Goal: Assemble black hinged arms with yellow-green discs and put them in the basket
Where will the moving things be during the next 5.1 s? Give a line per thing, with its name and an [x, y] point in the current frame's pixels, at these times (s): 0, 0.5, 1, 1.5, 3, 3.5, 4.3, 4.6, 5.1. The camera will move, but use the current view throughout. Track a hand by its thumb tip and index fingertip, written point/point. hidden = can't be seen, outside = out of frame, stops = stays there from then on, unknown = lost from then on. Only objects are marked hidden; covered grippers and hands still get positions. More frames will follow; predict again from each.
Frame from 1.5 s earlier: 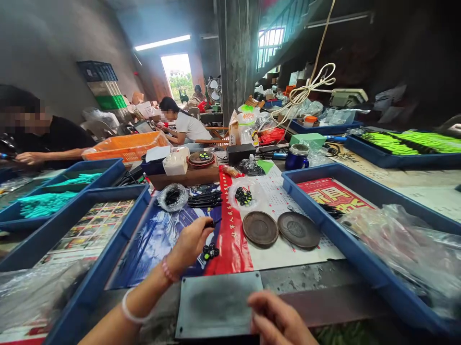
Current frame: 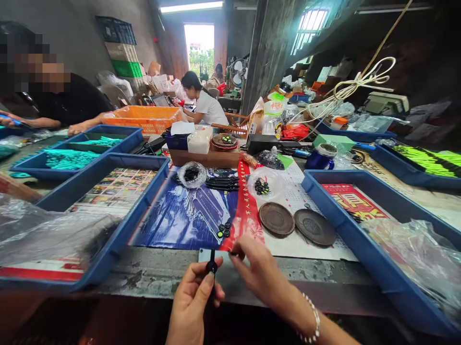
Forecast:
black hinged compass arms: [211, 268] [222, 271] [231, 274] [233, 276] [245, 292] [245, 294] [237, 286] [236, 287] [241, 292]
black disc with yellow-green center: [234, 254] [230, 271] [235, 274] [239, 277] hidden hidden hidden hidden hidden
left hand: [213, 272]/[216, 263] [226, 277]/[224, 273] [235, 275]/[234, 272] [237, 279]/[236, 279] [238, 308]/[245, 293] [239, 310]/[244, 300] [231, 303]/[235, 290] [230, 304]/[235, 293] [235, 308]/[240, 298]
right hand: [234, 254]/[233, 257] [238, 277]/[229, 273] [248, 286]/[237, 269] [246, 279]/[242, 275] [253, 283]/[249, 306] [249, 292]/[246, 301] [232, 290]/[231, 283] [235, 290]/[233, 299] [245, 288]/[243, 291]

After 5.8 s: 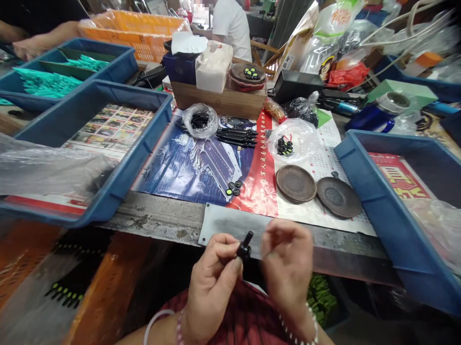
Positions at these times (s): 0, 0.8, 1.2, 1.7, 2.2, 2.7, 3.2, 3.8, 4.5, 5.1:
black hinged compass arms: [243, 251] [234, 241] [231, 244] [227, 237] [232, 241] [244, 242] [244, 249] [241, 249] [237, 251] [234, 252]
black disc with yellow-green center: hidden [272, 202] [270, 200] [239, 231] [244, 235] [249, 244] [249, 250] [247, 251] hidden hidden
left hand: [236, 261]/[241, 255] [229, 249]/[229, 241] [228, 249]/[230, 240] [224, 242]/[228, 237] [232, 248]/[232, 242] [241, 249]/[239, 239] [237, 262]/[241, 254] [234, 260]/[241, 254] [231, 261]/[237, 254] [227, 263]/[231, 254]
right hand: [268, 230]/[279, 219] [283, 206]/[279, 202] [271, 201]/[271, 205] [244, 233]/[237, 229] [250, 239]/[240, 228] [246, 248]/[245, 239] [249, 256]/[243, 253] [246, 253]/[241, 248] [244, 251]/[239, 262] [238, 254]/[241, 258]

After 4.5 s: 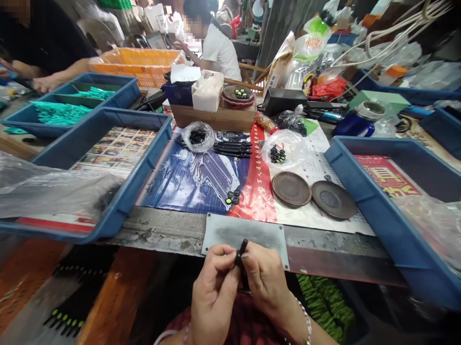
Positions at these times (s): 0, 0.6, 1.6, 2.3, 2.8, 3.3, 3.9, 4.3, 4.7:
black hinged compass arms: [240, 258] [236, 259] [233, 259] [238, 258] [243, 255] [244, 255] [246, 259] [247, 253] [251, 250]
left hand: [234, 269]/[240, 261] [230, 271]/[234, 261] [227, 270]/[228, 262] [232, 269]/[236, 261] [234, 268]/[239, 259] [238, 269]/[244, 261] [240, 272]/[246, 264] [240, 267]/[244, 257] [243, 263]/[249, 256]
right hand: [245, 256]/[242, 269] [240, 260]/[244, 265] [251, 243]/[272, 217] [241, 263]/[243, 269] [238, 254]/[242, 265] [245, 247]/[252, 277] [246, 262]/[249, 274] [247, 256]/[249, 270] [249, 250]/[254, 272]

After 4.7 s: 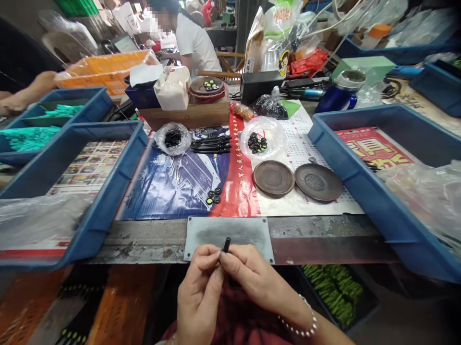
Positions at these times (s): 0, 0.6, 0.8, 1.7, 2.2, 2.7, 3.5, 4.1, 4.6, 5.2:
black hinged compass arms: [225, 254] [230, 251] [227, 259] [218, 264] [202, 256] [212, 250] [212, 255] [210, 281] [206, 281] [211, 278]
black disc with yellow-green center: hidden hidden hidden hidden [202, 248] [210, 242] [211, 247] [208, 273] [203, 269] [213, 281]
left hand: [218, 269]/[222, 261] [224, 268]/[230, 261] [221, 272]/[226, 266] [212, 281]/[217, 278] [198, 257]/[197, 249] [220, 258]/[220, 243] [218, 266]/[226, 253] [205, 305]/[221, 290] [202, 307]/[214, 278] [208, 289]/[218, 264]
right hand: [218, 256]/[230, 277] [225, 254]/[236, 273] [221, 264]/[232, 279] [213, 263]/[225, 289] [205, 282]/[211, 286] [211, 278]/[223, 288] [209, 293]/[221, 305] [224, 335]/[248, 328] [204, 340]/[227, 333] [203, 291]/[217, 285]

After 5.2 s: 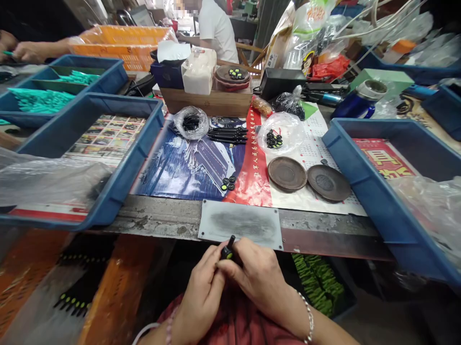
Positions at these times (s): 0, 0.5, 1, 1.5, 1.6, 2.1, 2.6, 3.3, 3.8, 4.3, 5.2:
black hinged compass arms: [227, 253] [225, 249] [222, 253] [210, 250] [211, 252] [209, 261] [209, 261] [203, 266] [179, 268] [186, 265] [171, 275]
black disc with yellow-green center: [228, 255] [221, 250] [215, 246] [208, 241] [209, 243] [205, 253] [206, 252] [201, 254] [178, 251] [175, 250] [169, 249]
left hand: [223, 262]/[233, 242] [223, 262]/[234, 241] [221, 261]/[230, 244] [217, 261]/[219, 241] [216, 263]/[221, 244] [211, 281]/[220, 265] [210, 289]/[220, 257] [207, 281]/[215, 271] [167, 286]/[191, 255] [186, 281]/[196, 265] [172, 258]/[172, 250]
right hand: [223, 261]/[231, 260] [225, 246]/[226, 260] [220, 251]/[225, 267] [209, 282]/[218, 293] [210, 284]/[220, 298] [223, 293]/[244, 302] [220, 294]/[239, 306] [205, 301]/[227, 308] [182, 295]/[203, 308] [179, 285]/[190, 276] [198, 269]/[197, 285]

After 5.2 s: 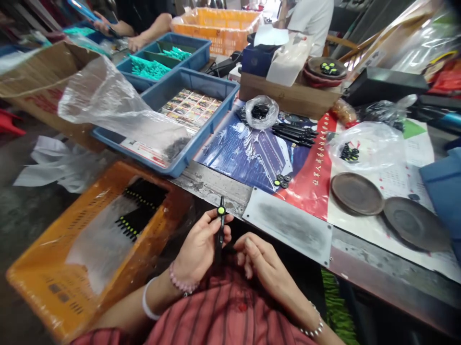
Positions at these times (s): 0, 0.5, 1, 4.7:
black hinged compass arms: [220, 232] [208, 227] [193, 240] hidden
black disc with yellow-green center: [221, 211] [202, 208] hidden hidden
left hand: [224, 219]/[223, 213] [207, 218]/[204, 209] [183, 237]/[183, 221] [298, 134]/[298, 131]
right hand: [244, 238]/[234, 251] [207, 260]/[213, 260] [196, 247]/[215, 255] unknown

